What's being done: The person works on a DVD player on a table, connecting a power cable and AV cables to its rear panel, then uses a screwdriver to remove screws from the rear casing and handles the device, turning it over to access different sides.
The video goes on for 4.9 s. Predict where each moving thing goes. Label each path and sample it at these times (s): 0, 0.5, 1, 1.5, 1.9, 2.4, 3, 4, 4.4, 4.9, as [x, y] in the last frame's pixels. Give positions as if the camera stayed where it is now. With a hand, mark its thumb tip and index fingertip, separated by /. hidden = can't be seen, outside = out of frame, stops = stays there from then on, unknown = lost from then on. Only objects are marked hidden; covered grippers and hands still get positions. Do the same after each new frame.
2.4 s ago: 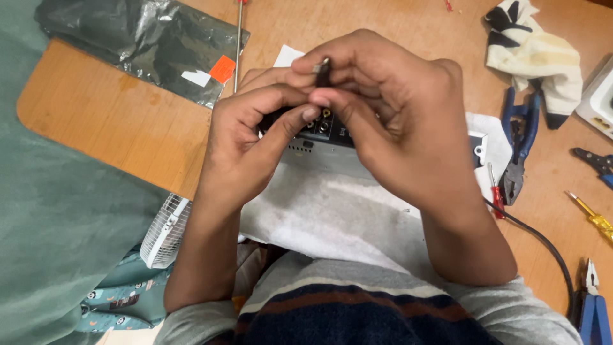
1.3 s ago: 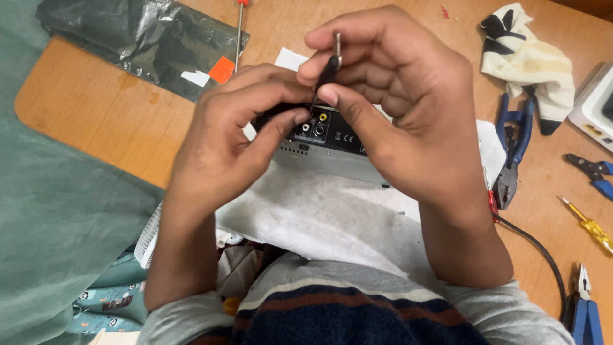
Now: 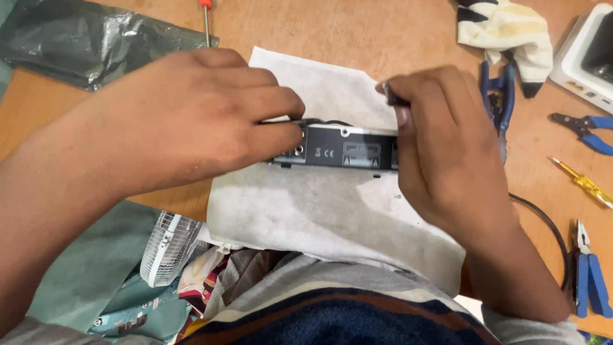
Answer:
silver and black DVD player: [350, 151] [339, 142] [340, 133] [338, 135] [338, 137] [336, 138] [342, 140] [347, 141] stops
small black screwdriver: [395, 96] [381, 87] [383, 81] [383, 82] [384, 83] [382, 85] [381, 86] [385, 87] stops
left hand: [248, 145]/[265, 136] [258, 124]/[260, 123] [267, 109]/[288, 102] [258, 122]/[276, 111] [281, 123]/[287, 113] [272, 124]/[277, 117] [269, 122]/[267, 122] [283, 112]/[277, 106] [287, 137]/[283, 112] [268, 111]/[268, 103]
right hand: [410, 111]/[393, 90] [399, 107]/[381, 80] [397, 94]/[380, 73] [398, 99]/[383, 76] [399, 100]/[384, 77] [400, 105]/[384, 80] [397, 105]/[382, 80] [401, 110]/[387, 82] stops

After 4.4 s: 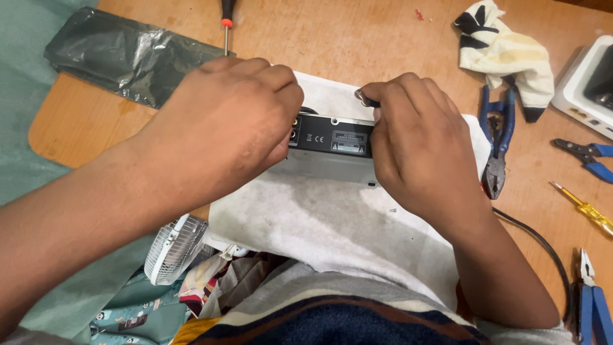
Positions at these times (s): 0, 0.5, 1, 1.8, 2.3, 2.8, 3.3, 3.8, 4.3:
silver and black DVD player: [333, 146] [333, 144] [333, 143] [333, 136] [331, 138] [352, 155] [348, 154] [332, 146] [318, 146]
small black screwdriver: [368, 100] [369, 98] [368, 97] [367, 96] [379, 96] [380, 128] [422, 100] [422, 109] [378, 134]
small metal screw: hidden hidden hidden hidden [316, 104] [347, 126] hidden hidden hidden
left hand: [278, 139]/[275, 116] [264, 116]/[264, 109] [267, 124]/[268, 113] [266, 122]/[264, 105] [305, 112]/[302, 91] [342, 133]/[325, 124] [322, 166]/[310, 113] [290, 172]/[291, 120] [289, 175]/[287, 119]
right hand: [384, 120]/[370, 94] [384, 117]/[370, 93] [385, 118]/[369, 93] [384, 118]/[365, 91] [355, 114]/[366, 89] [348, 129]/[363, 119] [386, 116]/[401, 106] [388, 117]/[380, 103] [366, 132]/[352, 121]

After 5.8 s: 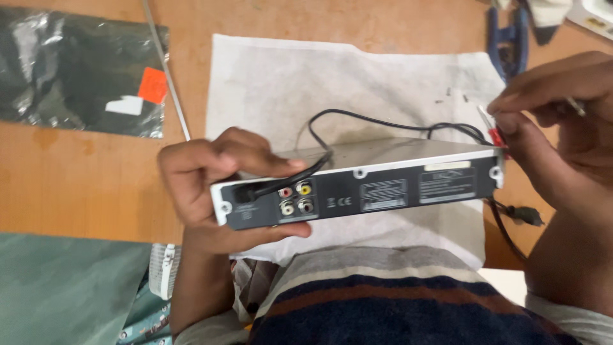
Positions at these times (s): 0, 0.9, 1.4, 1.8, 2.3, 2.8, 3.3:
silver and black DVD player: [362, 187] [337, 201] [334, 200] [346, 194] [365, 181] [367, 189] [352, 129]
small black screwdriver: [570, 105] [552, 186] [532, 188] [536, 183] [582, 170] [570, 155] [557, 141]
left hand: [306, 230]/[226, 161] [292, 228]/[201, 187] [288, 230]/[196, 182] [293, 225]/[207, 176] [311, 219]/[227, 164] [316, 225]/[236, 171] [293, 159]/[239, 109]
right hand: [505, 122]/[518, 101] [490, 187]/[500, 173] [478, 195]/[487, 179] [479, 191]/[490, 174] [515, 174]/[525, 168] [536, 176]/[538, 170] [500, 143]/[514, 133]

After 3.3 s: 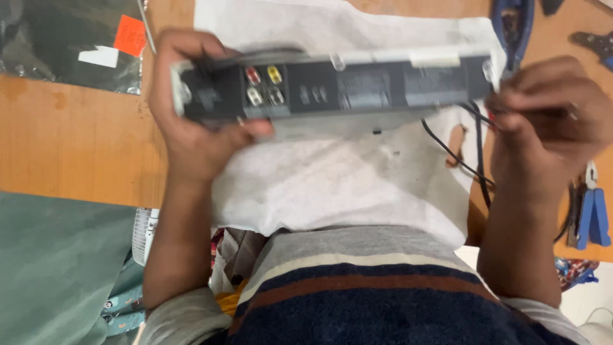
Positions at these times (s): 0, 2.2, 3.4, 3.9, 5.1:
silver and black DVD player: [340, 91] [350, 31] [355, 94] [358, 93] [336, 41]
small black screwdriver: [560, 113] [433, 85] hidden hidden [444, 87]
left hand: [274, 122]/[214, 61] outside [274, 124]/[198, 44] [278, 124]/[202, 45] outside
right hand: [499, 115]/[514, 104] [421, 85]/[422, 84] [426, 108]/[429, 93] [426, 101]/[426, 93] [429, 92]/[436, 83]

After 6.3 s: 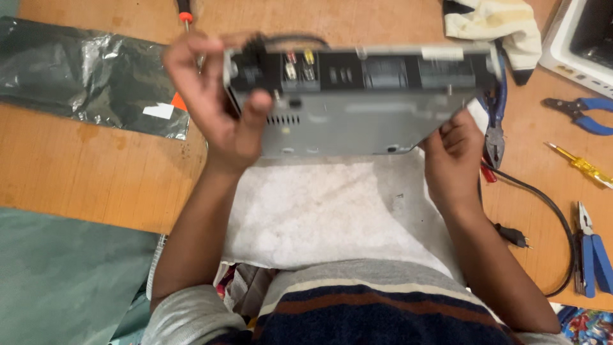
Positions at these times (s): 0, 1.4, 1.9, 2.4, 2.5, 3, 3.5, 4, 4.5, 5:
silver and black DVD player: [359, 96] [349, 128] [345, 131] [344, 130] [343, 130] [343, 131] [333, 127] [356, 132] [362, 125] [357, 120]
small black screwdriver: hidden hidden [408, 110] [412, 114] [410, 120] [412, 132] [411, 124] [418, 44] [407, 48] [386, 60]
left hand: [269, 97]/[216, 47] [285, 139]/[271, 108] [285, 139]/[271, 108] [285, 139]/[271, 107] [286, 139]/[272, 107] [287, 137]/[272, 106] [302, 135]/[287, 90] [347, 116]/[346, 104] [341, 109]/[352, 98] [336, 103]/[350, 90]
right hand: [427, 123]/[429, 122] [502, 59]/[498, 55] [376, 103]/[361, 90] [367, 100]/[365, 93] [367, 102]/[365, 95] [366, 110]/[366, 100] [366, 117]/[365, 103] [416, 64]/[381, 47] [412, 45]/[416, 14] [392, 46]/[396, 30]

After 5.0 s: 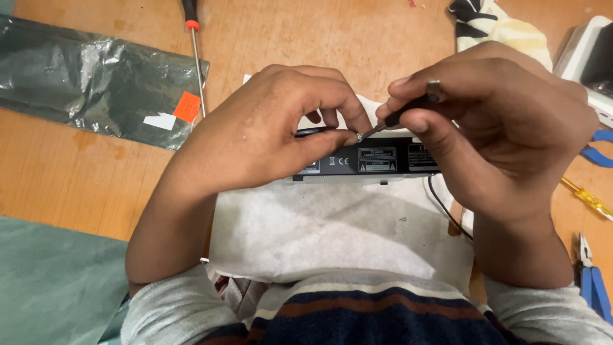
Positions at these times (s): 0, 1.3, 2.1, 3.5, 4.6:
small black screwdriver: [402, 113] [385, 96] [397, 100] [440, 82] [411, 103]
left hand: [346, 142]/[361, 130] [354, 139]/[359, 130] [347, 142]/[365, 115] [352, 141]/[353, 128] [353, 149]/[354, 129]
right hand: [409, 101]/[414, 83] [385, 102]/[394, 72] [386, 115]/[393, 86] [412, 73]/[455, 61] [386, 97]/[418, 80]

